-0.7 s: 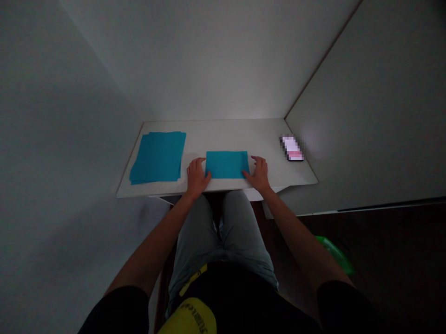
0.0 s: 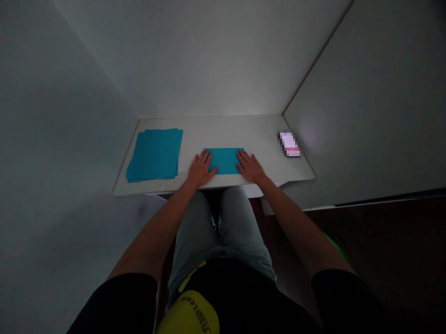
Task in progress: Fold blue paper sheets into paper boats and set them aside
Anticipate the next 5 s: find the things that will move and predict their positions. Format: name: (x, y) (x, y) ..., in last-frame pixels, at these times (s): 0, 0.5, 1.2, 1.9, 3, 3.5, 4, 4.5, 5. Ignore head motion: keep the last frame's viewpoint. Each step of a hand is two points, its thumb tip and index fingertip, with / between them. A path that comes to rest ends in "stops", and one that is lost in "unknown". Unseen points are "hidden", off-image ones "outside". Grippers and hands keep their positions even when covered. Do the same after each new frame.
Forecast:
blue paper sheet: (225, 161) (227, 173) (227, 170) (228, 161) (228, 165) (227, 167) (229, 168) (223, 166) (228, 171)
left hand: (217, 167)/(212, 152) (207, 192)/(209, 170) (208, 177)/(211, 170) (210, 160)/(209, 156) (214, 168)/(221, 157) (222, 177)/(224, 164) (223, 177)/(229, 167) (224, 176)/(227, 166) (226, 181)/(228, 170)
right hand: (236, 164)/(235, 152) (245, 193)/(240, 166) (243, 173)/(240, 168) (243, 159)/(244, 153) (242, 167)/(236, 155) (236, 174)/(231, 167) (233, 166)/(230, 164) (225, 168)/(221, 156) (237, 182)/(233, 170)

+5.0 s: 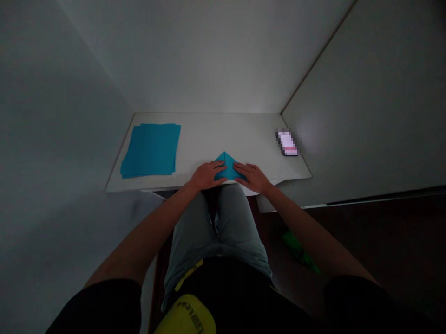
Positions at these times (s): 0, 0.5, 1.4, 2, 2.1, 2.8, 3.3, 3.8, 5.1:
blue paper sheet: (227, 168) (228, 168) (226, 165) (225, 168) (224, 168) (222, 154) (222, 165) (223, 180) (223, 172)
left hand: (225, 179)/(227, 167) (227, 176)/(226, 167) (222, 164)/(224, 160) (215, 182)/(212, 163) (213, 184)/(211, 165) (201, 148)/(197, 156) (205, 165)/(210, 163) (201, 186)/(209, 178) (206, 169)/(206, 163)
right hand: (236, 179)/(232, 168) (235, 175)/(231, 167) (224, 180)/(223, 166) (237, 182)/(239, 164) (237, 185)/(240, 164) (241, 148)/(242, 145) (237, 160)/(233, 158) (243, 184)/(235, 174) (240, 167)/(238, 166)

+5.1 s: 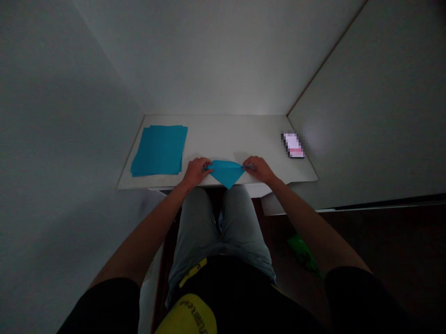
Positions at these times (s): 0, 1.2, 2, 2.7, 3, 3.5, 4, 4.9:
left hand: (212, 170)/(211, 164) (211, 169)/(214, 165) (214, 167)/(213, 159) (210, 165)/(212, 158) (210, 161)/(213, 155) (213, 163)/(213, 157) (214, 168)/(216, 165) (214, 185)/(215, 173)
right hand: (244, 168)/(243, 167) (245, 171)/(242, 165) (245, 171)/(242, 166) (246, 170)/(242, 167) (245, 170)/(242, 165) (246, 169)/(243, 165) (247, 170)/(242, 168) (212, 189)/(211, 171)

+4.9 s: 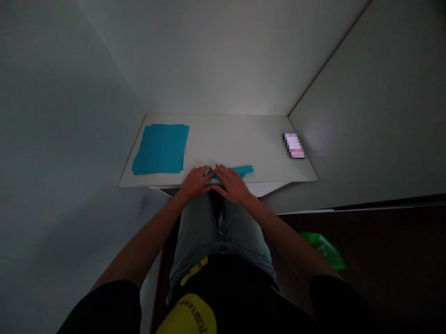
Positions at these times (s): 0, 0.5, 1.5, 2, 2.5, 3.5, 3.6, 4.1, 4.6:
blue paper sheet: (233, 172) (232, 178) (229, 161) (225, 158) (224, 156) (227, 154) stops
left hand: (215, 184)/(216, 172) (216, 184)/(217, 174) (216, 170)/(213, 165) (212, 164)/(210, 157) (211, 161)/(209, 155) (213, 162)/(211, 158) (214, 163)/(212, 159) (212, 160)/(213, 159) (209, 162)/(211, 160)
right hand: (214, 188)/(213, 170) (242, 189)/(244, 170) (247, 168)/(245, 165) (244, 164)/(243, 159) (244, 163)/(242, 160) stops

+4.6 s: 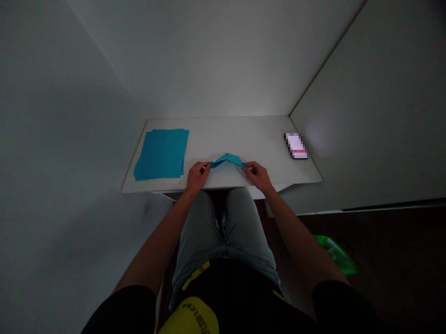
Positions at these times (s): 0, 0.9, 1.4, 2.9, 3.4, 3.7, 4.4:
blue paper sheet: (228, 159) (230, 163) (233, 162) (223, 170) (227, 173) (229, 175) (229, 181)
left hand: (209, 166)/(211, 164) (214, 170)/(214, 167) (218, 173)/(217, 170) (210, 167)/(212, 164) (214, 176)/(219, 172) (218, 172)/(217, 174) (222, 192)/(228, 176)
right hand: (243, 169)/(243, 165) (246, 163)/(246, 159) (237, 163)/(240, 156) (233, 167)/(229, 161) (238, 175)/(234, 173) (237, 171)/(237, 173) (235, 192)/(230, 174)

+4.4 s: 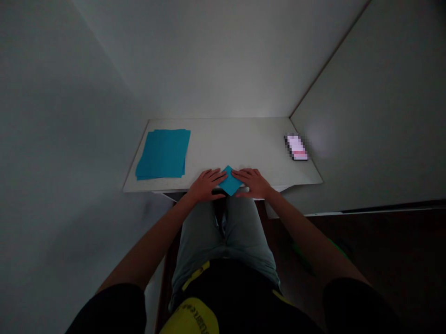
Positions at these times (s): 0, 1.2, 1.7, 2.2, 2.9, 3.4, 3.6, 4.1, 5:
blue paper sheet: (230, 182) (230, 174) (231, 181) (226, 162) (229, 164) (232, 171) (232, 171) (228, 168) (228, 169)
left hand: (222, 193)/(228, 176) (223, 182)/(228, 171) (223, 189)/(226, 180) (220, 164)/(219, 159) (223, 169)/(221, 157) (233, 181)/(228, 169) (233, 183)/(230, 164) (220, 169)/(225, 159) (223, 165)/(225, 168)
right hand: (236, 192)/(231, 174) (238, 177)/(231, 169) (246, 172)/(243, 164) (235, 168)/(232, 164) (232, 169)/(231, 167) (230, 172)/(231, 170) (231, 173)/(230, 167) (234, 169)/(232, 159) (233, 166)/(234, 169)

